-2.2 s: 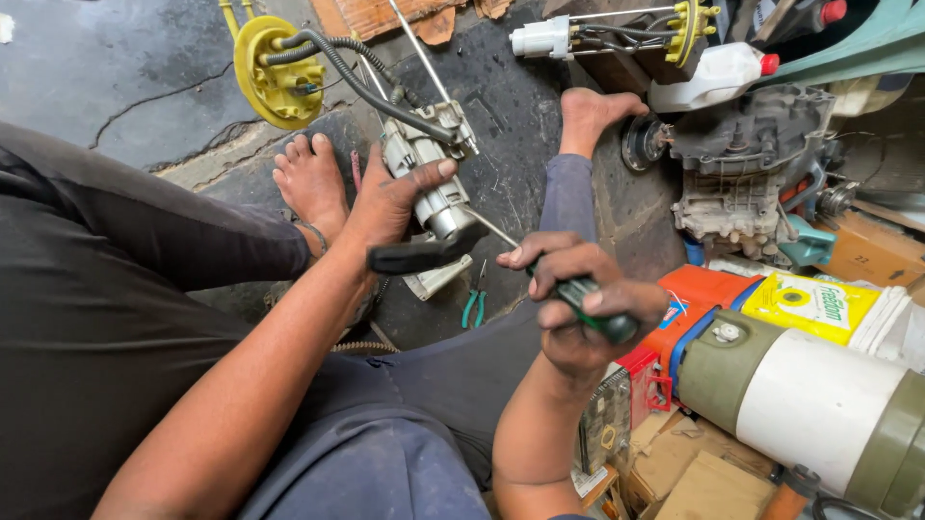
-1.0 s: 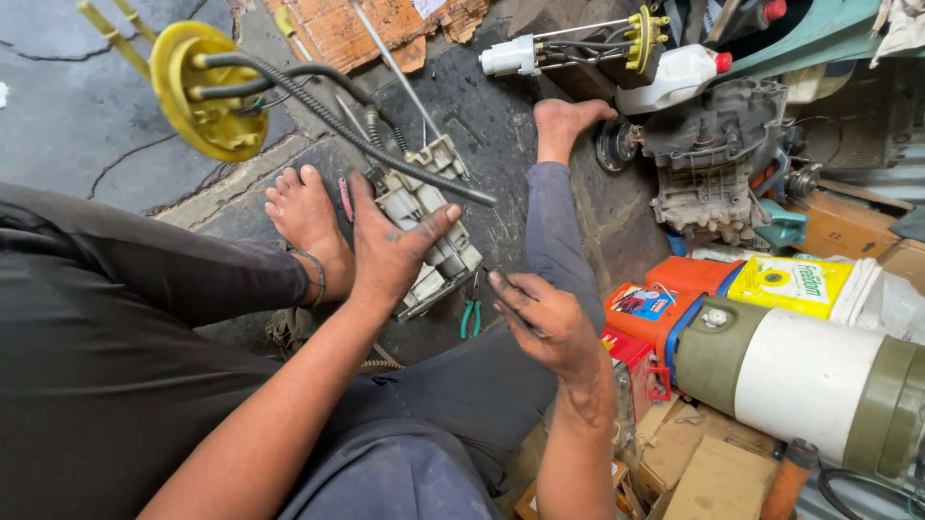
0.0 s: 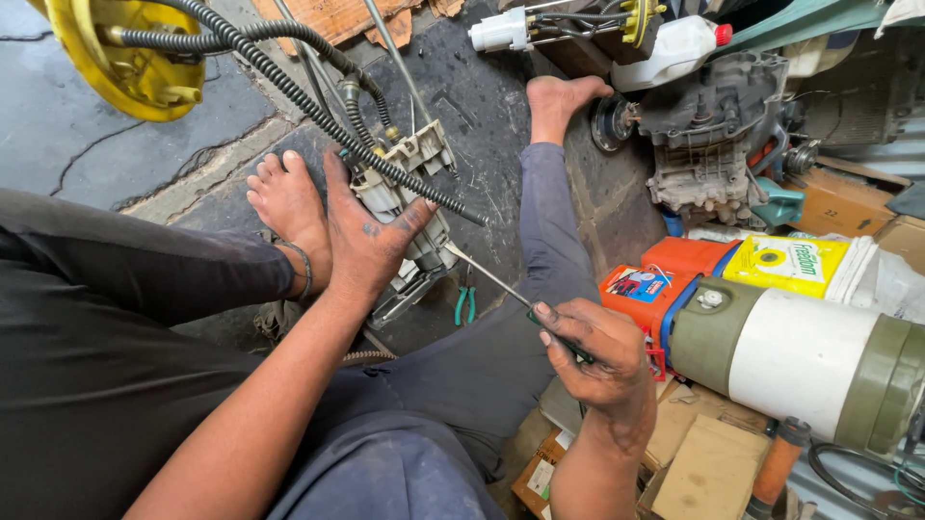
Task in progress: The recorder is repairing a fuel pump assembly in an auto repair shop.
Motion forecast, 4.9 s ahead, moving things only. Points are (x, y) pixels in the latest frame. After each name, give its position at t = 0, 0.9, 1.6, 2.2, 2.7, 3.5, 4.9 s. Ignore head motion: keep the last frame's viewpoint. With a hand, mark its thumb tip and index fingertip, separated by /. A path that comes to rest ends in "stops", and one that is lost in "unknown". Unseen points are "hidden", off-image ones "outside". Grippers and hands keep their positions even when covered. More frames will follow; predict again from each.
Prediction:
fuel pump assembly with yellow flange and corrugated hoses: (397, 173) (411, 180) (403, 182) (400, 180) (392, 176) (387, 174) (369, 172)
flathead screwdriver with dark green handle: (526, 306) (523, 330) (515, 325) (500, 318) (492, 310) (615, 289) (468, 197)
left hand: (427, 210)/(328, 154) (436, 213)/(394, 152) (429, 212)/(372, 164) (422, 208)/(343, 159) (418, 197)/(354, 161) (399, 203)/(324, 157) (381, 189)/(285, 148)
right hand: (545, 335)/(540, 309) (537, 352)/(544, 331) (530, 355)/(530, 333) (505, 342)/(511, 325) (505, 332)/(513, 313) (582, 325)/(580, 300) (405, 262)/(438, 238)

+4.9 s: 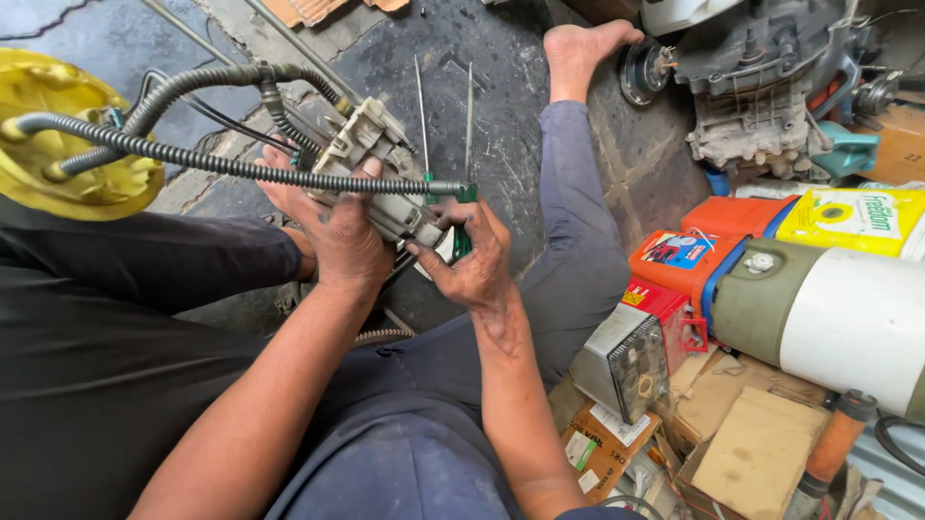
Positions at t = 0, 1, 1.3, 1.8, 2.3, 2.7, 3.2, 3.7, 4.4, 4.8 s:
fuel pump assembly with yellow flange and corrugated hoses: (361, 152) (404, 219) (397, 218) (364, 227) (401, 210) (420, 202) (418, 230) (446, 247) (452, 258) (471, 271)
flathead screwdriver with dark green handle: (467, 170) hidden hidden (455, 247) (468, 242) (476, 241) (492, 238) (502, 252) (546, 226) (582, 206)
left hand: (372, 169)/(279, 135) (402, 254)/(414, 149) (377, 239)/(339, 152) (324, 250)/(394, 201) (417, 246)/(418, 139) (421, 236)/(456, 163) (435, 280)/(437, 165) (473, 309)/(471, 231) (470, 297)/(477, 223) (470, 302)/(483, 227)
right hand: (407, 244)/(438, 216) (458, 266)/(416, 239) (453, 272)/(419, 239) (380, 356)/(410, 276) (425, 298)/(439, 257) (442, 291)/(449, 244) (447, 317)/(465, 268) (470, 253)/(439, 224) (482, 242)/(459, 225) (514, 256)/(530, 247)

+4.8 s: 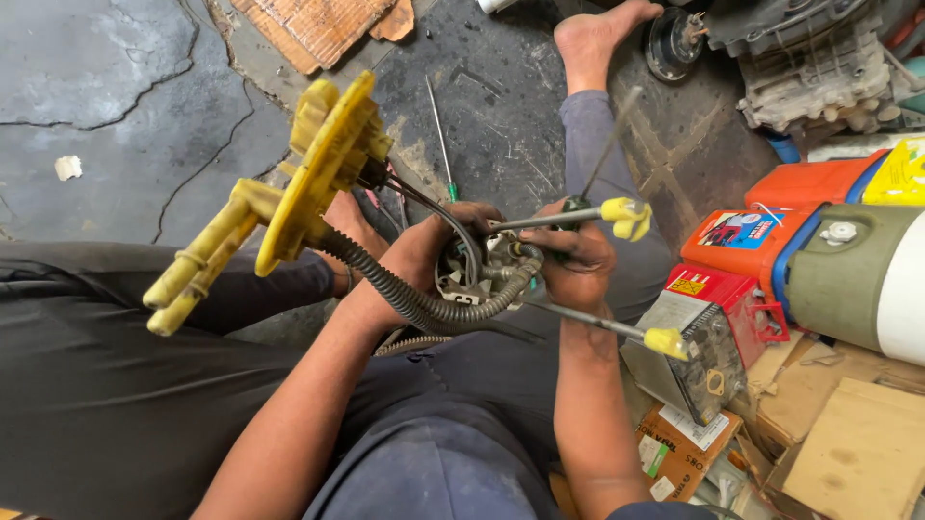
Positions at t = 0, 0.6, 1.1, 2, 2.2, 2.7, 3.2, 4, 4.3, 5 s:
fuel pump assembly with yellow flange and corrugated hoses: (480, 269) (475, 259) (462, 246) (417, 184) (420, 178) (394, 172) (381, 201) (354, 238) (390, 213) (413, 210)
flathead screwdriver with dark green handle: (587, 188) (535, 181) (559, 198) (480, 198) (480, 196) (468, 191) (471, 207) (458, 224) (473, 207) (476, 200)
left hand: (481, 299)/(483, 223) (474, 282)/(485, 221) (474, 275)/(466, 212) (435, 209)/(401, 152) (435, 200)/(369, 140) (419, 185)/(366, 148) (371, 228)/(416, 162) (354, 239)/(411, 185) (412, 237)/(410, 158) (429, 246)/(404, 165)
right hand: (526, 250)/(538, 238) (517, 247)/(524, 239) (524, 234)/(520, 213) (455, 259)/(455, 220) (457, 258)/(451, 218) (445, 262)/(445, 218) (410, 289)/(429, 239) (395, 323)/(420, 266) (409, 292)/(430, 244) (447, 257)/(459, 226)

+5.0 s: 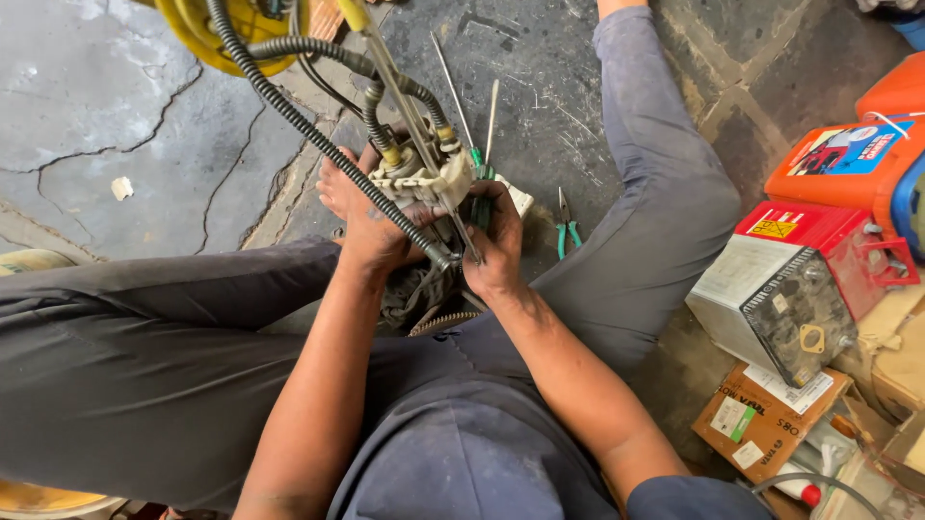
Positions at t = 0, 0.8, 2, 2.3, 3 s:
fuel pump assembly with yellow flange and corrugated hoses: (421, 182) (392, 186) (413, 133) (441, 153) (414, 138)
flathead screwdriver with dark green handle: (487, 159) (487, 167) (507, 142) (508, 132) (500, 139)
left hand: (442, 218)/(401, 135) (378, 215)/(411, 149) (401, 153)/(392, 127) (441, 163)/(411, 130) (412, 142)/(401, 118)
right hand: (463, 226)/(475, 190) (428, 254)/(461, 225) (486, 207)/(475, 185) (492, 182)/(489, 186) (461, 213)/(473, 174)

